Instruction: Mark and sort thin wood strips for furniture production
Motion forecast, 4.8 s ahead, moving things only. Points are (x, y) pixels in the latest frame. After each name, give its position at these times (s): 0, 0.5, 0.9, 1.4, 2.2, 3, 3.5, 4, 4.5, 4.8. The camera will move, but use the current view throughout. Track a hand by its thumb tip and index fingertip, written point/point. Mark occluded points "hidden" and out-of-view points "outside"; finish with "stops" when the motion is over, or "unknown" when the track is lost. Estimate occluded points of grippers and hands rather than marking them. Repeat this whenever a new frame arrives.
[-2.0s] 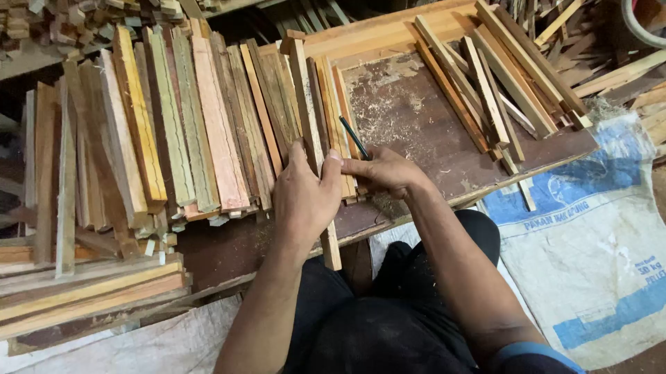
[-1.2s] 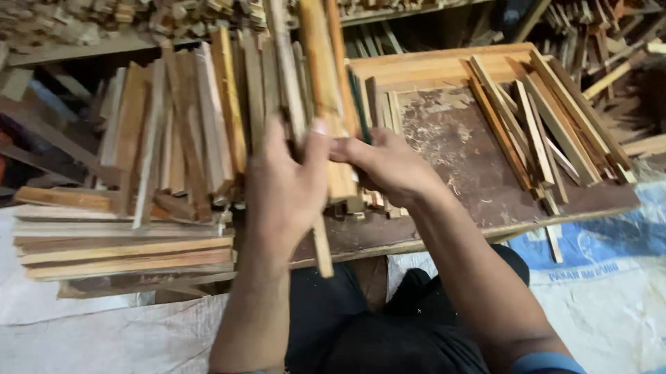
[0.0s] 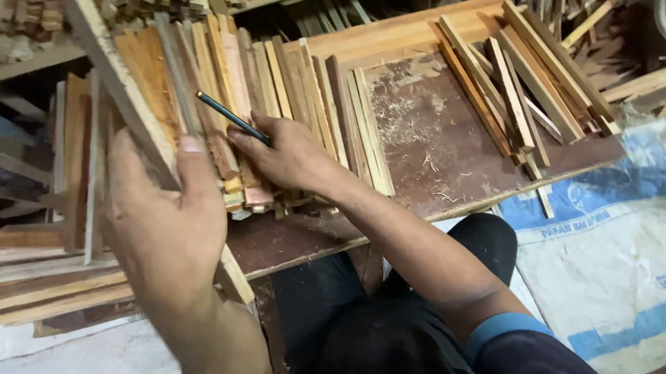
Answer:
dark green pencil: (235, 119) (394, 137) (386, 135) (379, 138) (380, 128) (383, 130) (392, 130) (241, 79) (54, 139) (96, 81)
wooden marking template with end block: (156, 151) (341, 140) (349, 143) (347, 150) (347, 149) (346, 152) (343, 151) (175, 137) (103, 161) (81, 163)
bunch of pale green and brown wood strips: (359, 127) (366, 129) (369, 129) (365, 136) (369, 133) (367, 135) (374, 131) (213, 98) (122, 139) (120, 149)
left hand: (185, 147)/(159, 137) (363, 145)/(344, 138) (379, 149)/(341, 142) (373, 153)/(341, 146) (374, 153)/(342, 146) (365, 152)/(338, 144) (363, 153)/(337, 145) (181, 143)/(180, 140) (93, 153)/(105, 172) (80, 158)/(93, 172)
right hand: (237, 141)/(240, 145) (374, 158)/(392, 175) (361, 168)/(380, 176) (362, 166)/(377, 172) (360, 158)/(374, 167) (361, 163)/(370, 160) (369, 171)/(379, 161) (214, 160)/(266, 102) (98, 173)/(142, 172) (121, 127)/(140, 128)

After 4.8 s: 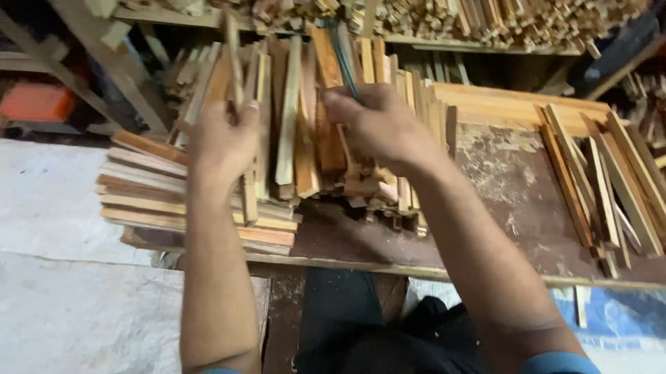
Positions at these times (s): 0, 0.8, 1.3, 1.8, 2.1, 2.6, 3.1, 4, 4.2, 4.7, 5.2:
dark green pencil: (342, 62) (523, 183) (507, 185) (512, 195) (510, 208) stops
wooden marking template with end block: (240, 114) (465, 212) (484, 217) (497, 220) (490, 218) stops
bunch of brown and yellow wood strips: (488, 142) (488, 142) (488, 142) (488, 142) (479, 159) (468, 157) (478, 156) (443, 117) (319, 83) (244, 96) (245, 99)
left hand: (265, 111)/(254, 126) (507, 223)/(475, 198) (511, 260)/(489, 233) (520, 263)/(501, 241) (459, 258)/(425, 262) (468, 243)/(425, 231) (473, 231)/(434, 211) (439, 225)/(414, 158) (304, 154)/(312, 130) (210, 103)/(218, 111) (226, 130)/(220, 120)
right hand: (330, 101)/(326, 107) (523, 188)/(488, 197) (490, 203)/(484, 212) (505, 204)/(520, 199) (453, 191)/(470, 192) (445, 188)/(454, 202) (444, 195)/(449, 192) (424, 157)/(397, 160) (297, 102)/(286, 139) (231, 142)/(236, 147) (221, 152)/(232, 114)

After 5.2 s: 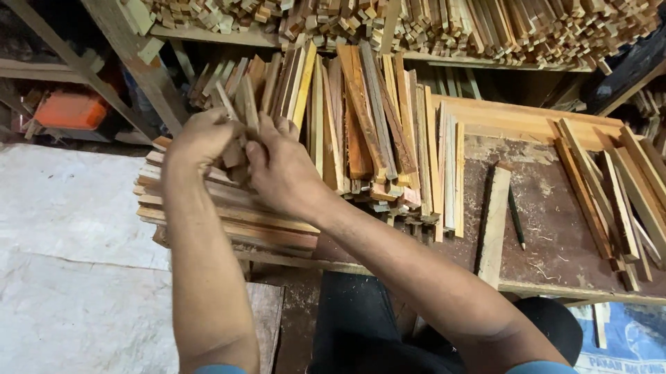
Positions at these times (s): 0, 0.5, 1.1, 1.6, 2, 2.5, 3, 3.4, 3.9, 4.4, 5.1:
bunch of brown and yellow wood strips: (268, 104) (267, 113) (252, 113) stops
bunch of orange, gray and pink wood strips: (446, 168) (446, 168) (446, 168) (447, 170) (454, 165) (465, 170) (475, 171) (479, 174) (503, 204) (524, 221) (530, 228)
left hand: (249, 133)/(241, 124) (236, 124)/(221, 124) (323, 145)/(329, 146) (444, 229)/(395, 222) (455, 227)/(443, 223) (454, 214)/(452, 229) (490, 222)/(477, 223) (502, 215)/(482, 224) (514, 233)/(477, 239) (530, 244)/(485, 239) (508, 243)/(512, 267)
right hand: (247, 151)/(256, 118) (277, 148)/(279, 119) (443, 137)/(441, 114) (451, 186)/(467, 196) (443, 178)/(446, 199) (460, 191)/(471, 202) (486, 195)/(486, 206) (498, 198)/(496, 210) (514, 234)/(516, 243) (533, 261)/(531, 262) (547, 263)/(545, 261)

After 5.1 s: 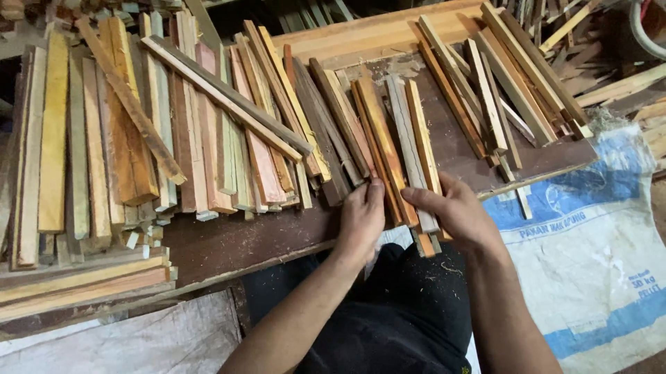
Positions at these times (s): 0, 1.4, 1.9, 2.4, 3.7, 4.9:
bunch of orange, gray and pink wood strips: (396, 158) (47, 125) (44, 137) (72, 132) stops
bunch of dark brown and tan wood strips: (333, 130) (333, 130) (333, 130) (333, 130) (360, 141) (371, 171)
left hand: (375, 185)/(387, 206) (0, 178)/(43, 170) outside/(1, 160) (354, 232)/(336, 206) (364, 168)/(355, 170) (332, 191)/(332, 189)
right hand: (405, 195)/(412, 189) (29, 167)/(67, 178) (25, 165)/(55, 115) (382, 133)/(385, 127) (361, 163)/(369, 179) (368, 195)/(392, 168)

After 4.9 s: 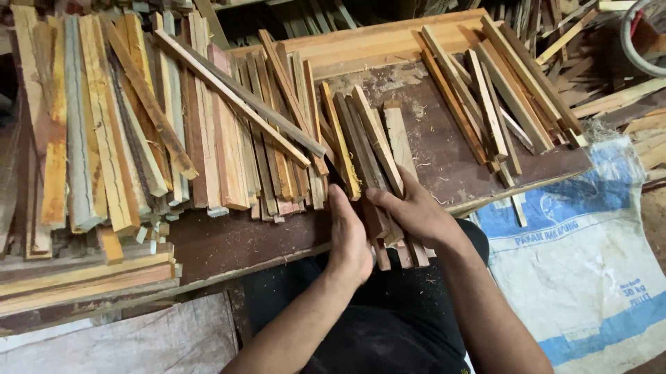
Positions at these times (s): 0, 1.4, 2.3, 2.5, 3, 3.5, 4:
bunch of dark brown and tan wood strips: (371, 171) (177, 86) (219, 84) (218, 87) (232, 103) (234, 107) (233, 112)
left hand: (332, 191)/(332, 189) (236, 147)/(192, 112) (267, 168)/(244, 124) (275, 168)/(262, 131) (278, 170)/(269, 134) (284, 166)/(273, 131) (384, 193)/(380, 165)
right hand: (368, 195)/(392, 169) (210, 164)/(179, 121) (271, 106)/(288, 108) (262, 108)/(266, 145) (280, 109)/(294, 112) (326, 121)/(323, 130) (370, 145)/(367, 137)

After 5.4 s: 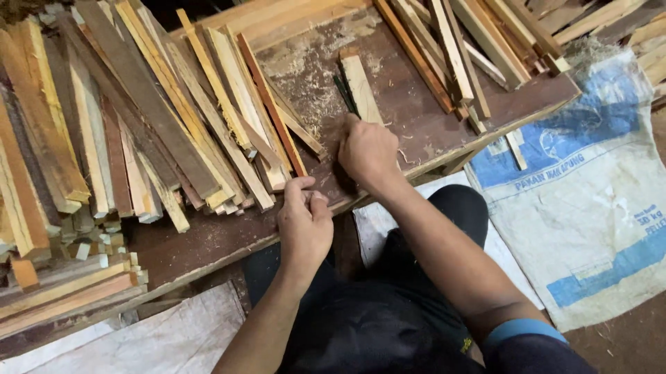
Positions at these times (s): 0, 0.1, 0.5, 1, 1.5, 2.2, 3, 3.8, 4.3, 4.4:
dark green pencil: (346, 96) (346, 96) (355, 107) (438, 92) (411, 127) (430, 74) (414, 97) (437, 129) (435, 149) (428, 151)
wooden marking template with end block: (367, 109) (367, 109) (367, 109) (389, 127) (376, 96) (385, 94) (358, 102) (386, 57) (376, 72) (372, 66)
bunch of cream and brown wood strips: (451, 49) (451, 49) (451, 49) (451, 49) (451, 49) (419, 57) (376, 77) (359, 53) stops
orange-brown wood strip: (413, 55) (413, 55) (413, 55) (413, 55) (413, 55) (397, 64) hidden (356, 113) (319, 77) (311, 88)
left hand: (313, 196)/(312, 183) (322, 194)/(320, 182) (352, 179)/(346, 165) (402, 139)/(372, 137) (391, 106)/(373, 115) (399, 101)/(379, 109) (370, 111)/(357, 116) (367, 126)/(365, 138) (354, 122)/(356, 103) (357, 136)/(353, 115)
right hand: (344, 138)/(346, 134) (348, 128)/(354, 131) (355, 122)/(362, 130) (423, 103)/(419, 112) (388, 126)/(399, 111) (410, 91)/(427, 64) (388, 102)/(402, 89) (398, 118)/(406, 109) (389, 152)/(399, 133) (381, 153)/(401, 126)

